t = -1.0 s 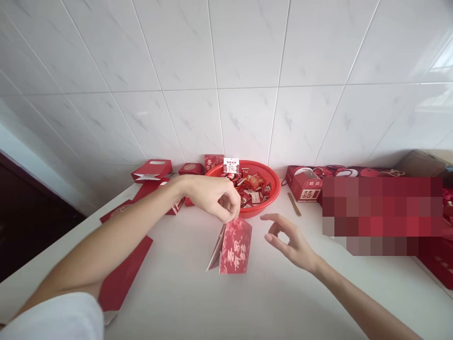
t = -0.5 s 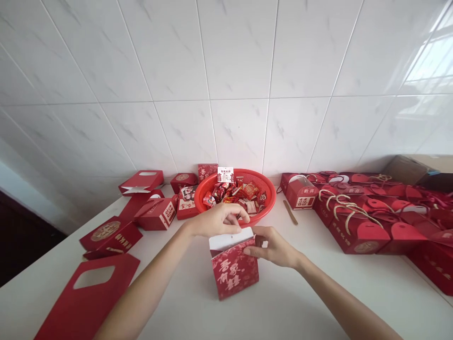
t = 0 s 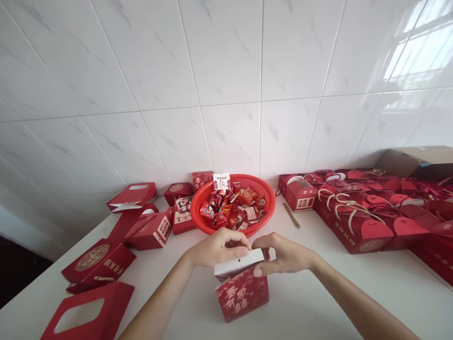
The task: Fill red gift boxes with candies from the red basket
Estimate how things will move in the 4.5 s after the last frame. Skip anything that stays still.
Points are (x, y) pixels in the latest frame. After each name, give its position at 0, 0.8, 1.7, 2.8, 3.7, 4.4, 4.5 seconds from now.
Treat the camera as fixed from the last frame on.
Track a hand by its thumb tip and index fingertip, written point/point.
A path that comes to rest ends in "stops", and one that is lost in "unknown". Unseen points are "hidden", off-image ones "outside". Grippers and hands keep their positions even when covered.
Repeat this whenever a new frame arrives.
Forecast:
bunch of red and white wrapped candies: hidden hidden hidden (236, 189) (259, 190) stops
left hand: (251, 253)/(248, 258) (241, 224)/(245, 210) (234, 208)/(241, 211) (246, 200)/(245, 193) (236, 198)/(243, 194) (240, 196)/(242, 199) (239, 195)/(242, 195)
right hand: (252, 279)/(259, 268) (246, 189)/(247, 194) (250, 192)/(249, 191) (243, 198)/(243, 192) (256, 184)/(257, 186) (259, 183)/(262, 184) (259, 183)/(262, 184)

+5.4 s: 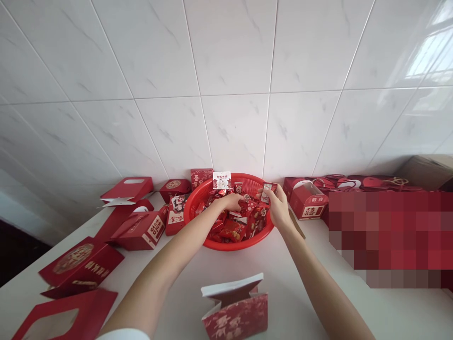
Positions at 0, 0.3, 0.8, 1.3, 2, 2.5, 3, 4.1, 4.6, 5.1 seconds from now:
bunch of red and white wrapped candies: (268, 193) (267, 193) (270, 193) (270, 192) (269, 192) (266, 194) (263, 192) (270, 191) (270, 190) (278, 187)
small red wrapped candy: hidden hidden hidden hidden hidden hidden hidden hidden (261, 208) (254, 199)
left hand: (238, 211)/(245, 206) (243, 219)/(244, 216) (247, 200)/(258, 197) (259, 222)/(265, 212) unknown
right hand: (264, 188)/(267, 190) (265, 187)/(267, 190) (268, 186)/(270, 190) (269, 186)/(271, 188) (268, 187)/(270, 188) (265, 186)/(265, 187) (263, 186)/(262, 187) (265, 187)/(270, 188) (265, 184)/(271, 187) (272, 181)/(272, 182)

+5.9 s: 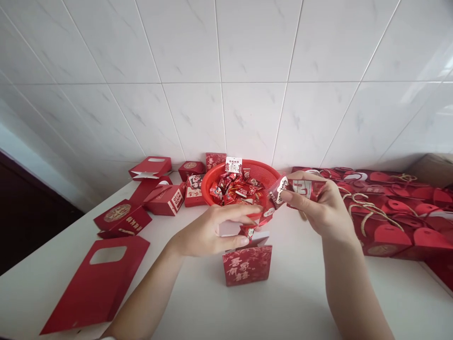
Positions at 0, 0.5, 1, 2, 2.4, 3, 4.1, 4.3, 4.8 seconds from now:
red floral gift bag with Chinese characters: (247, 263) (247, 263) (242, 237) (244, 236) (244, 236) (244, 236) (253, 229) stops
bunch of red and white wrapped candies: (292, 192) (289, 193) (271, 195) (256, 197) (259, 202) hidden hidden hidden hidden
left hand: (250, 241)/(261, 208) (239, 240)/(243, 248) (232, 223)/(244, 225) (236, 232)/(249, 211) (237, 232)/(249, 212) (236, 231)/(249, 215) (239, 201)/(237, 177) (241, 203)/(239, 179) (240, 204)/(240, 198)
right hand: (281, 191)/(281, 187) (276, 194)/(275, 192) (258, 198)/(259, 194) (249, 199)/(244, 201) (251, 199)/(257, 197) (244, 214)/(241, 210) (261, 200)/(258, 200) (262, 198)/(262, 198) (262, 192)/(259, 199)

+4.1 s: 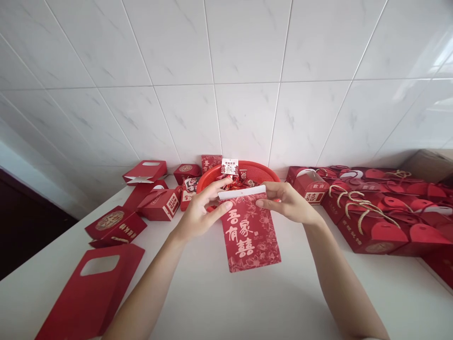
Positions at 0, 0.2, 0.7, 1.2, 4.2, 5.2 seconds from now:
plain red gift bag with window: (92, 293) (92, 293) (92, 293) (92, 293) (160, 288) (259, 242)
left hand: (234, 204)/(232, 180) (235, 207)/(234, 181) (235, 207)/(235, 201) (237, 201)/(241, 199) (185, 286)/(182, 259) (258, 284)/(260, 277)
right hand: (256, 203)/(253, 202) (257, 201)/(257, 201) (257, 195)/(255, 202) (260, 195)/(258, 200) (360, 238)/(359, 233) (274, 216)/(281, 239)

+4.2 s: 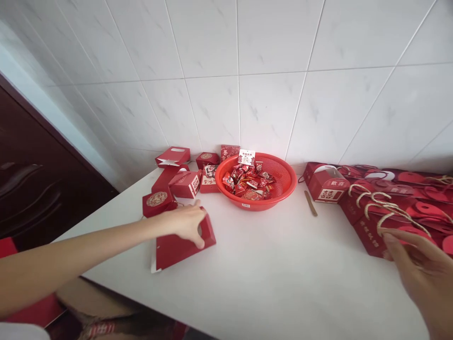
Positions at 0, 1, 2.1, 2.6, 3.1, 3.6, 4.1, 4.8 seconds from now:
plain red gift bag with window: (183, 244) (268, 224) (266, 226) outside outside outside (419, 296) (270, 227)
left hand: (201, 249)/(199, 229) (263, 262)/(265, 258) (256, 203)/(259, 203) (265, 213)/(261, 206) (260, 213)/(258, 207) (254, 210)/(254, 206) (256, 210)/(256, 206) (262, 208)/(267, 205)
right hand: (373, 233)/(374, 231) (284, 200)/(289, 223) (277, 198)/(283, 219) outside unknown

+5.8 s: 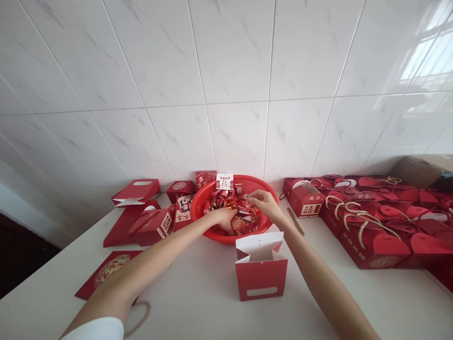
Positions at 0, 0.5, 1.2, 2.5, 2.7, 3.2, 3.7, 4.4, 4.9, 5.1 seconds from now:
red and gold candy packets: (240, 224) (242, 199) (254, 190) (263, 190) stops
red candy packet with white label: hidden hidden hidden hidden (248, 223) (239, 203) (235, 205) hidden hidden hidden
left hand: (237, 233)/(239, 218) (246, 209)/(244, 191) (235, 188)/(236, 192) unknown
right hand: (249, 199)/(249, 201) (245, 200)/(251, 202) (257, 189)/(257, 191) (269, 183)/(266, 186) (269, 182)/(267, 186) (268, 186)/(270, 189) (261, 190)/(265, 186) (262, 189)/(266, 186) stops

